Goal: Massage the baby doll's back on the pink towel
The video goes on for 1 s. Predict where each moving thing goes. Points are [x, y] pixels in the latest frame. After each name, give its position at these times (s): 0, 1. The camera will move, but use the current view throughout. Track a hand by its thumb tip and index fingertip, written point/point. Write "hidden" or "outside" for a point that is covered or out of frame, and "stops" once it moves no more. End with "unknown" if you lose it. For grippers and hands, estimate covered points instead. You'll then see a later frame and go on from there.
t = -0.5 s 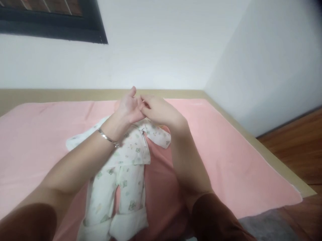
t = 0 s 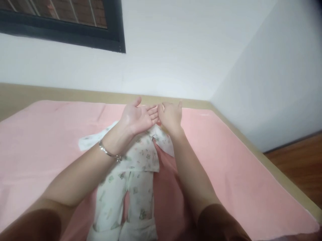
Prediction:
left hand: [142, 98]/[157, 102] [80, 85]/[99, 74]

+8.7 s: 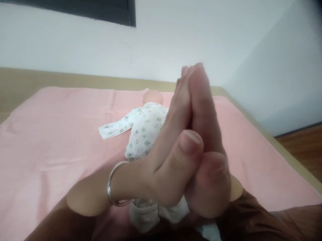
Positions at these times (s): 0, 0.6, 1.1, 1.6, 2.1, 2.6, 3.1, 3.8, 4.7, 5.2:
baby doll in white patterned pajamas: [146, 147] [146, 147] [146, 147] [153, 149] stops

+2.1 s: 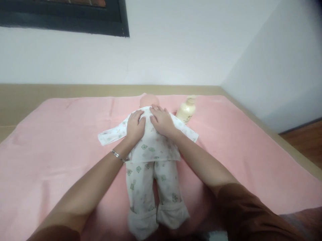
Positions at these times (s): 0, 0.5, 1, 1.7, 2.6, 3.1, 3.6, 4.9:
left hand: [144, 118]/[146, 112] [138, 117]/[143, 114] [138, 117]/[142, 114] [139, 118]/[142, 113] [139, 119]/[144, 113] [143, 118]/[144, 111] stops
right hand: [152, 117]/[150, 109] [144, 127]/[140, 117] [143, 130]/[137, 124] [154, 115]/[159, 107] [143, 128]/[140, 118] [147, 120]/[144, 111] [146, 123]/[141, 114] [148, 122]/[143, 112]

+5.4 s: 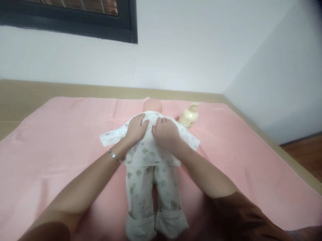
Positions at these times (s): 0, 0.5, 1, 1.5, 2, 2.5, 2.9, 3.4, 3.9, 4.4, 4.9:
left hand: [147, 120]/[146, 115] [149, 124]/[150, 122] [149, 126]/[150, 118] [146, 120]/[146, 120] [147, 122]/[148, 123] [151, 125]/[152, 120] [148, 120]/[147, 119] [148, 120]/[146, 115] [149, 124]/[149, 121] [146, 119]/[149, 121] [149, 125]/[152, 119]
right hand: [154, 125]/[158, 122] [155, 120]/[160, 119] [155, 119]/[159, 117] [156, 124]/[158, 123] [154, 124]/[156, 119] [156, 120]/[158, 116] [154, 126]/[153, 124] [155, 120]/[156, 113] [154, 121]/[156, 113] [151, 128]/[153, 121] [155, 120]/[157, 119]

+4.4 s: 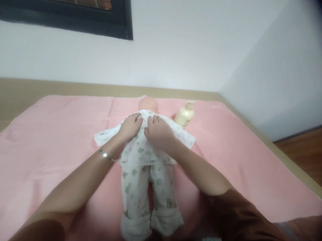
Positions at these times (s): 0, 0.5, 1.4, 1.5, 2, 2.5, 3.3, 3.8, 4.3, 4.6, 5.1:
left hand: [141, 118]/[145, 120] [145, 124]/[147, 117] [143, 118]/[144, 116] [143, 118]/[144, 116] [144, 120]/[143, 114] [147, 124]/[143, 115] [146, 123]/[144, 115] [145, 120]/[142, 114] [147, 125]/[146, 115] [142, 119]/[145, 118] [143, 120]/[144, 114]
right hand: [146, 127]/[149, 119] [151, 118]/[153, 118] [150, 119]/[153, 116] [149, 119]/[153, 116] [149, 121]/[152, 117] [152, 117]/[154, 115] [151, 118]/[154, 114] [150, 127]/[149, 122] [151, 117]/[154, 116] [149, 125]/[151, 121] [149, 118]/[153, 112]

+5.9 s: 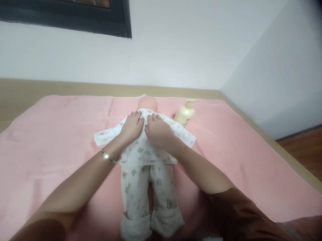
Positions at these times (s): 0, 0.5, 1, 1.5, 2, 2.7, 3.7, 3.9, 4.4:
left hand: [142, 118]/[143, 115] [142, 122]/[145, 120] [141, 119]/[143, 116] [141, 119]/[143, 114] [139, 120]/[144, 116] [140, 119]/[143, 114] [170, 85]/[180, 88] [171, 84]/[184, 88] [156, 92]/[166, 92]
right hand: [147, 126]/[148, 118] [149, 121]/[152, 114] [148, 120]/[151, 113] [149, 118]/[145, 111] [144, 122]/[141, 114] [149, 119]/[143, 111] [192, 85]/[190, 77] [183, 88]/[184, 81] [182, 94]/[179, 104]

